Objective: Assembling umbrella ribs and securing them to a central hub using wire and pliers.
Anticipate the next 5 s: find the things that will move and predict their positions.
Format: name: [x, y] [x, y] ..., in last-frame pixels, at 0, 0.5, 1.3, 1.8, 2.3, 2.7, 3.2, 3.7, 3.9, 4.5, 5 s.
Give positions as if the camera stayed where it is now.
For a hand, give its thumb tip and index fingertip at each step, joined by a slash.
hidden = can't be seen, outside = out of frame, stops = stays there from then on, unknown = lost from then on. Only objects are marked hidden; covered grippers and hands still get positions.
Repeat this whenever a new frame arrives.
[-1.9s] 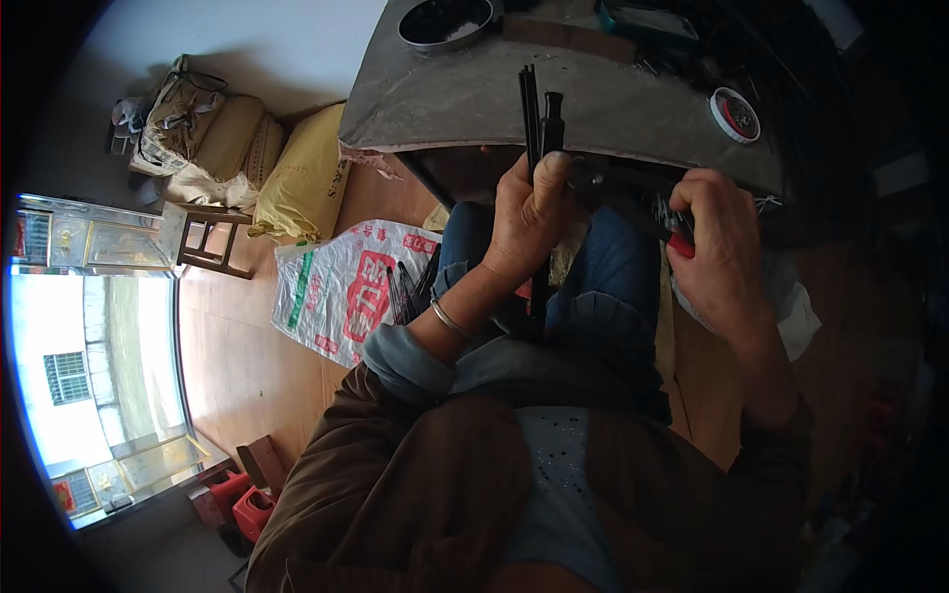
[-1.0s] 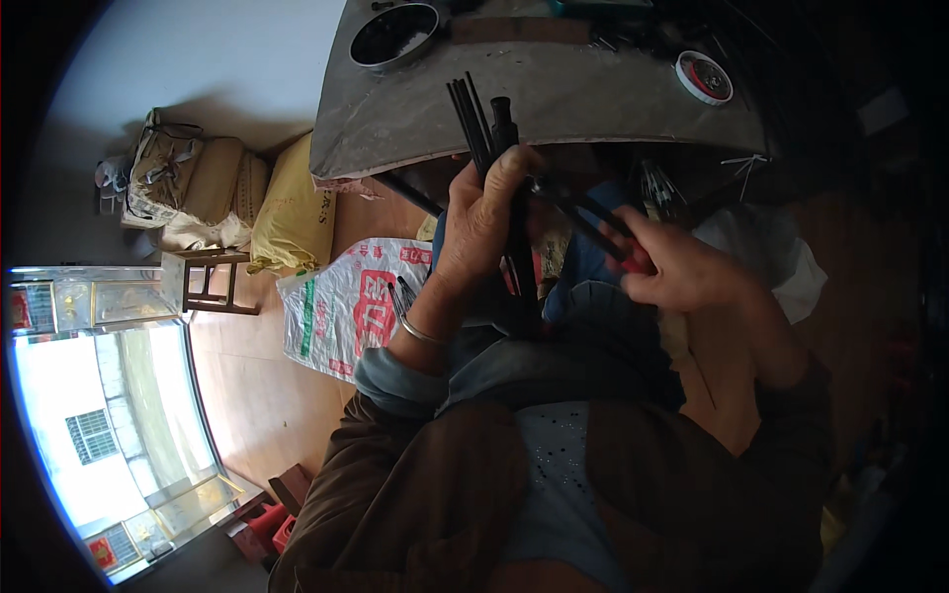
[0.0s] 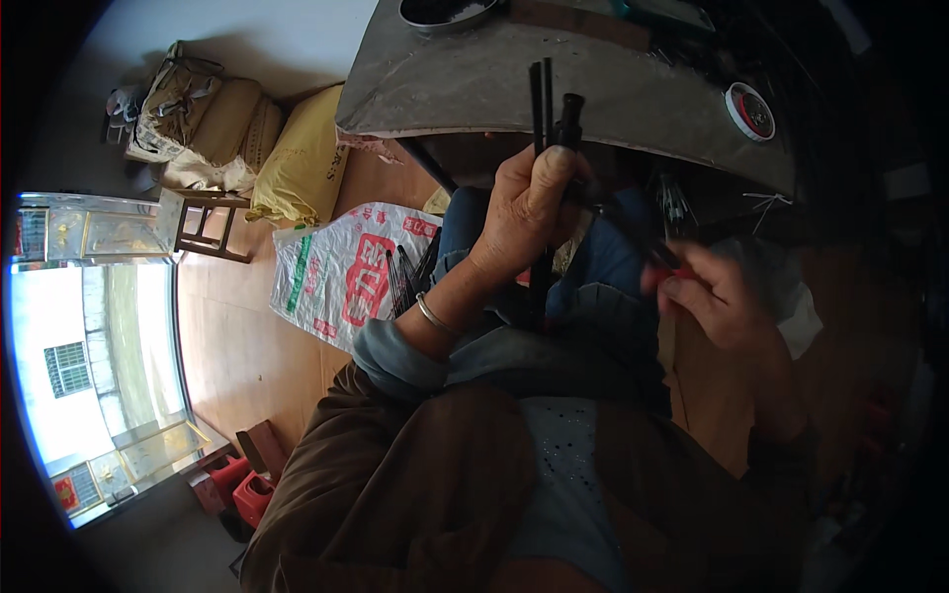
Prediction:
black umbrella rib and shaft assembly: [553, 190] [558, 190] [556, 183] [556, 180] [550, 176] [547, 167] [569, 157] [583, 161] [584, 166] [538, 173] [511, 175]
red-handled pincer pliers: [638, 240] [648, 263] [637, 257] [636, 256] [618, 267] [737, 137] [745, 91] [749, 88] [758, 82] [656, 112] [588, 134]
left hand: [564, 147]/[587, 184] [577, 153]/[593, 182] [561, 131]/[591, 183] [561, 121]/[593, 176] [554, 120]/[582, 175] [537, 112]/[573, 156] [565, 108]/[592, 153] [585, 115]/[607, 155] [586, 120]/[610, 159] [534, 126]/[570, 145] [489, 123]/[545, 144]
right hand: [664, 290]/[652, 265] [677, 290]/[660, 299] [643, 287]/[616, 283] [636, 277]/[608, 272] [616, 276]/[600, 306] [734, 149]/[740, 130] [749, 104]/[756, 103] [751, 100]/[758, 100] [759, 94]/[765, 93] [631, 133]/[615, 137] [555, 154]/[541, 155]

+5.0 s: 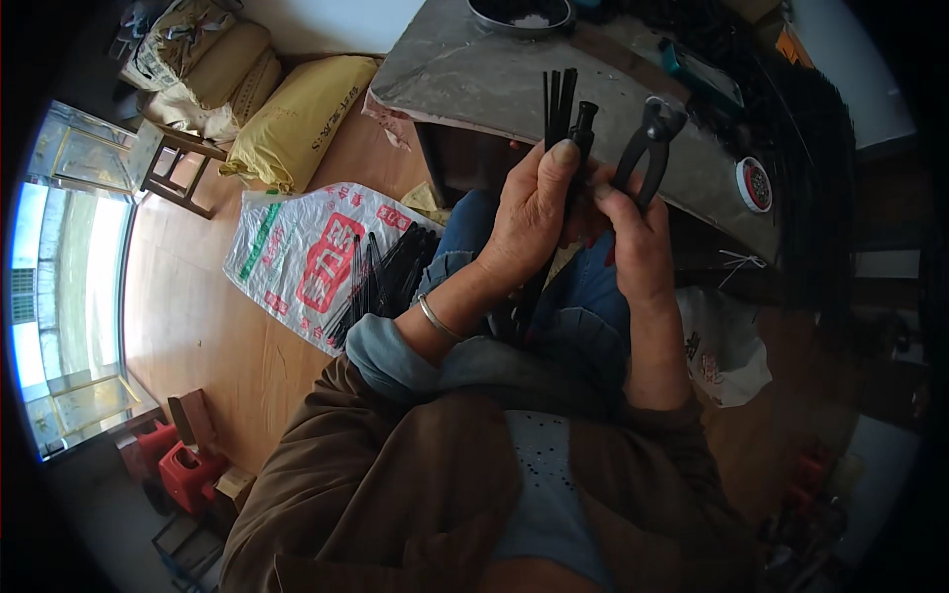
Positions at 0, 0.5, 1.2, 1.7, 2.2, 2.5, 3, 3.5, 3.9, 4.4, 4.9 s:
black umbrella rib and shaft assembly: [562, 193] [564, 189] [570, 192] [569, 194] [564, 188] [563, 186] [564, 192] [540, 192] [546, 184] [560, 188] [562, 190]
red-handled pincer pliers: [639, 175] [637, 176] [642, 191] [631, 208] [634, 197] [630, 201] [614, 226] [665, 143] [702, 165] [610, 280] [616, 289]
left hand: [563, 139]/[595, 172] [567, 138]/[592, 173] [577, 144]/[598, 179] [577, 150]/[592, 176] [566, 144]/[589, 176] [563, 143]/[587, 175] [560, 148]/[583, 177] [531, 121]/[575, 181] [536, 114]/[578, 178] [550, 118]/[588, 188] [553, 121]/[591, 188]
right hand: [605, 185]/[589, 181] [603, 181]/[586, 177] [606, 191]/[594, 189] [600, 194]/[597, 182] [598, 185]/[590, 189] [593, 188]/[587, 188] [590, 198]/[597, 193] [663, 149]/[672, 147] [681, 173]/[673, 165] [608, 287]/[565, 277] [620, 291]/[571, 275]

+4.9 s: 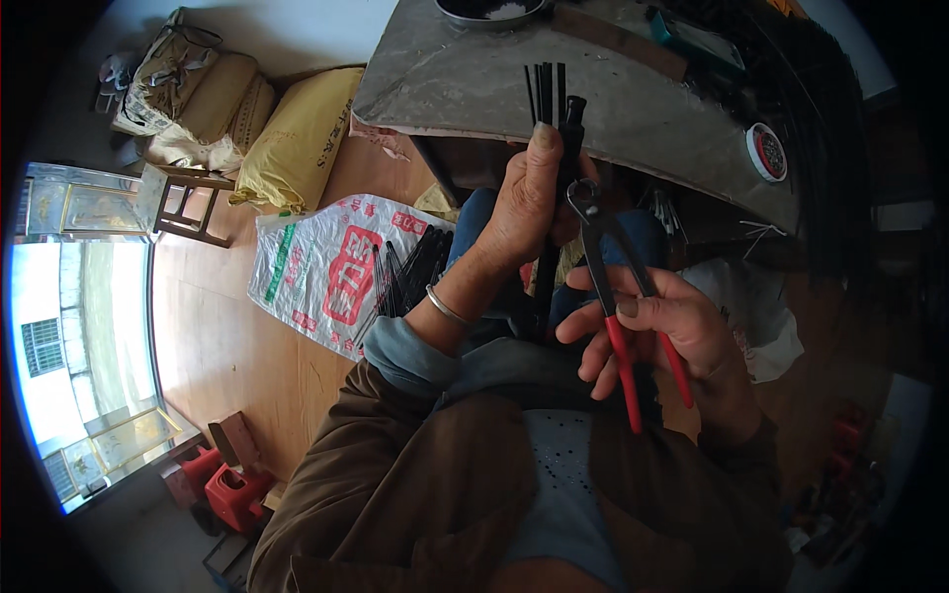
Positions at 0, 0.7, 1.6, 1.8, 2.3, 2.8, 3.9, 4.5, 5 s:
black umbrella rib and shaft assembly: [558, 193] [564, 201] [574, 198] [570, 190] [554, 187] [560, 183] [578, 203] [581, 202] [561, 196]
red-handled pincer pliers: [623, 294] [624, 296] [620, 295] [620, 283] [674, 148] [668, 190] [650, 180] [653, 185] [666, 283]
left hand: [536, 121]/[590, 184] [537, 127]/[590, 198] [551, 129]/[601, 202] [549, 124]/[595, 189] [540, 115]/[580, 164] [547, 112]/[587, 163] [585, 141]/[612, 172] [588, 141]/[618, 172] [569, 128]/[604, 185]
right hand: [625, 298]/[577, 281] [630, 289]/[588, 317] [614, 288]/[595, 333] [608, 282]/[596, 311] [681, 161]/[674, 124] [669, 180]/[665, 161] [617, 180]/[604, 193] [617, 176]/[604, 181] [645, 287]/[627, 274]

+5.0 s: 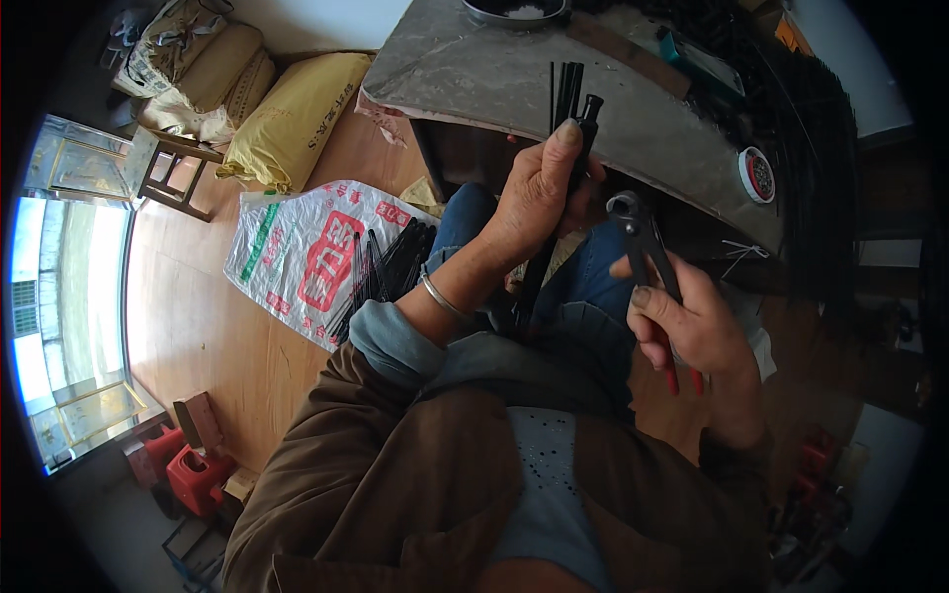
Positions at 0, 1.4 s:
black umbrella rib and shaft assembly: [560, 190] [590, 205]
red-handled pincer pliers: [655, 282] [679, 281]
left hand: [576, 125]/[601, 184] [602, 148]/[616, 203]
right hand: [635, 283]/[618, 271] [653, 284]/[642, 281]

